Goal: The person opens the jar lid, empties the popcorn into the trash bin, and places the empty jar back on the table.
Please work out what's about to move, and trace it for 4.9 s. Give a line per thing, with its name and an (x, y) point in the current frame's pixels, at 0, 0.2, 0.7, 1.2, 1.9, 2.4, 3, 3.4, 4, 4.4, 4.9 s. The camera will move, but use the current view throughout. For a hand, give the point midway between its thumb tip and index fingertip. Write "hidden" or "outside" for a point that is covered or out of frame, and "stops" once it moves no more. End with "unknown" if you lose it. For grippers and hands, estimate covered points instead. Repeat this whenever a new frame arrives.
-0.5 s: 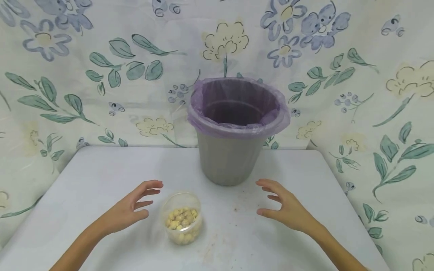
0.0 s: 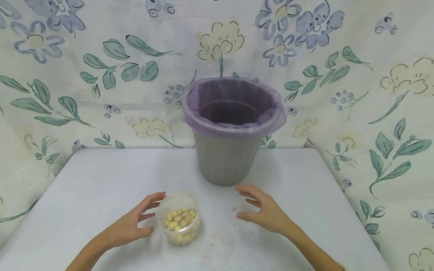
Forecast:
clear plastic jar: (180, 222) (180, 222) (180, 222) (182, 222) (190, 218) (201, 211) (213, 204) (224, 200) (232, 200) stops
clear round jar lid: (178, 212) (178, 212) (178, 212) (180, 212) (190, 209) (201, 201) (214, 195) (224, 191) (234, 187) stops
yellow popcorn: (181, 224) (181, 224) (181, 224) (182, 225) (190, 221) (200, 213) (213, 207) (223, 203) (231, 203) stops
left hand: (151, 209) (156, 211) (162, 215) (166, 214) (175, 210) (184, 204) (197, 198) (207, 193) (218, 182) (223, 185) (225, 183)
right hand: (226, 200) (219, 205) (201, 213) (189, 214) (192, 211) (198, 205) (206, 198) (213, 194) (223, 192) (225, 194) (225, 190)

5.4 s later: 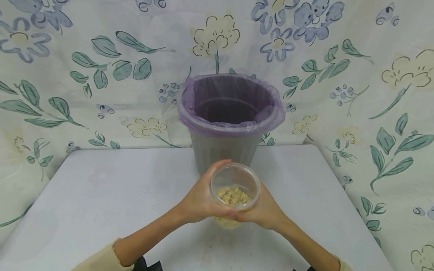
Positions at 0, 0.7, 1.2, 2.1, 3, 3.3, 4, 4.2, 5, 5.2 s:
clear plastic jar: (233, 198) (236, 199) (236, 218) (236, 203) (235, 207) (236, 199) (234, 211) stops
clear round jar lid: (235, 187) (239, 188) (237, 208) (238, 193) (237, 197) (238, 189) (236, 201) stops
yellow popcorn: (232, 202) (233, 203) (236, 221) (235, 206) (234, 209) (235, 202) (233, 213) stops
left hand: (223, 184) (222, 187) (225, 205) (221, 187) (222, 193) (221, 187) (222, 194) stops
right hand: (220, 189) (223, 193) (226, 213) (225, 197) (223, 202) (225, 195) (223, 206) stops

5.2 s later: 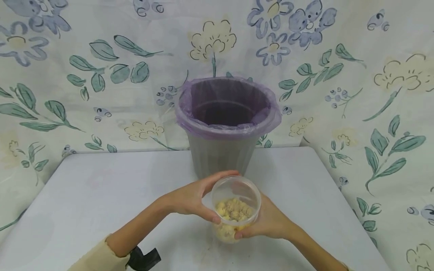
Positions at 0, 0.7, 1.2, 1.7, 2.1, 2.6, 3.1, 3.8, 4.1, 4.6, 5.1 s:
clear plastic jar: (234, 212) (237, 201) (235, 205) (235, 208) (237, 202) (234, 211) (236, 204) (235, 212) (235, 212) (236, 206) (236, 204)
clear round jar lid: (236, 200) (239, 190) (238, 195) (238, 197) (238, 192) (237, 200) (238, 194) (237, 201) (236, 202) (237, 196) (236, 193)
yellow popcorn: (233, 214) (236, 204) (235, 208) (235, 211) (236, 205) (233, 214) (235, 207) (234, 215) (234, 215) (234, 209) (236, 207)
right hand: (223, 205) (225, 196) (224, 201) (224, 204) (225, 198) (223, 206) (224, 201) (224, 207) (223, 207) (224, 202) (224, 200)

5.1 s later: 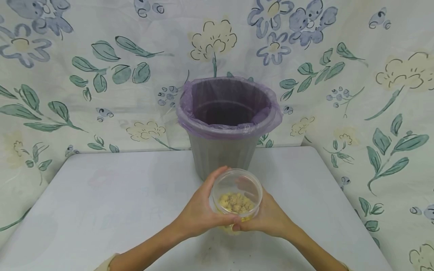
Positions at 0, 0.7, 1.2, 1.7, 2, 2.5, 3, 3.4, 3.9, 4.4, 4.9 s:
clear plastic jar: (237, 203) (237, 203) (240, 203) (247, 201) (252, 199) (260, 198) (267, 193) (275, 187) (281, 178) (289, 169) (298, 159)
clear round jar lid: (237, 193) (233, 189) (208, 185) (184, 196) (175, 212) (165, 231) (163, 232) stops
yellow popcorn: (236, 206) (236, 207) (240, 208) (245, 206) (251, 204) (257, 204) (265, 199) (272, 193) (277, 185) (283, 178) (291, 168)
left hand: (222, 190) (219, 187) (195, 182) (172, 190) (164, 204) (155, 222) (151, 231) (152, 228) (152, 197) (156, 162) (165, 135)
right hand: (224, 199) (225, 200) (228, 199) (234, 197) (240, 195) (248, 194) (257, 189) (264, 183) (270, 175) (278, 166) (284, 156)

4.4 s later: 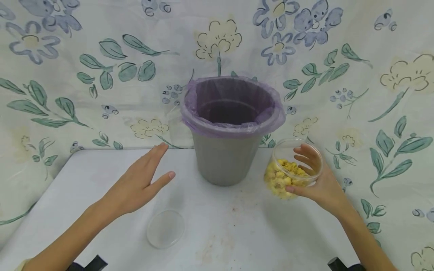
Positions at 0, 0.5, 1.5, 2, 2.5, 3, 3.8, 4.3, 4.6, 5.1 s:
clear plastic jar: (292, 169) (301, 159) (305, 139) (307, 130) (307, 110) (301, 90) (287, 75) (278, 75) (275, 75) (273, 77)
yellow popcorn: (286, 177) (294, 168) (297, 150) (299, 140) (302, 121) (298, 102) (290, 82) (284, 81) (282, 82) (275, 87)
left hand: (161, 159) (170, 133) (192, 99) stops
right hand: (280, 165) (287, 156) (291, 135) (292, 125) (294, 109) (288, 90) (276, 78) (270, 78) (267, 80) (264, 80)

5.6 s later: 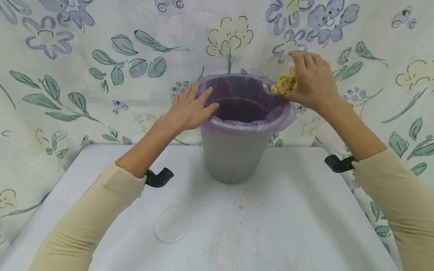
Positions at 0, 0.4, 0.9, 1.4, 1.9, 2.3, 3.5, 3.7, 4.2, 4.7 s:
clear plastic jar: (284, 75) (282, 76) (281, 77) (279, 78) (278, 77) (277, 78) (273, 79) (272, 80) (269, 81) (268, 82)
yellow popcorn: (284, 84) (282, 86) (280, 87) (277, 88) (275, 89) (274, 89) (265, 94) (266, 94) (268, 93) (270, 93)
right hand: (275, 77) (272, 78) (270, 77) (268, 76) (267, 75) (266, 75) (263, 74) stops

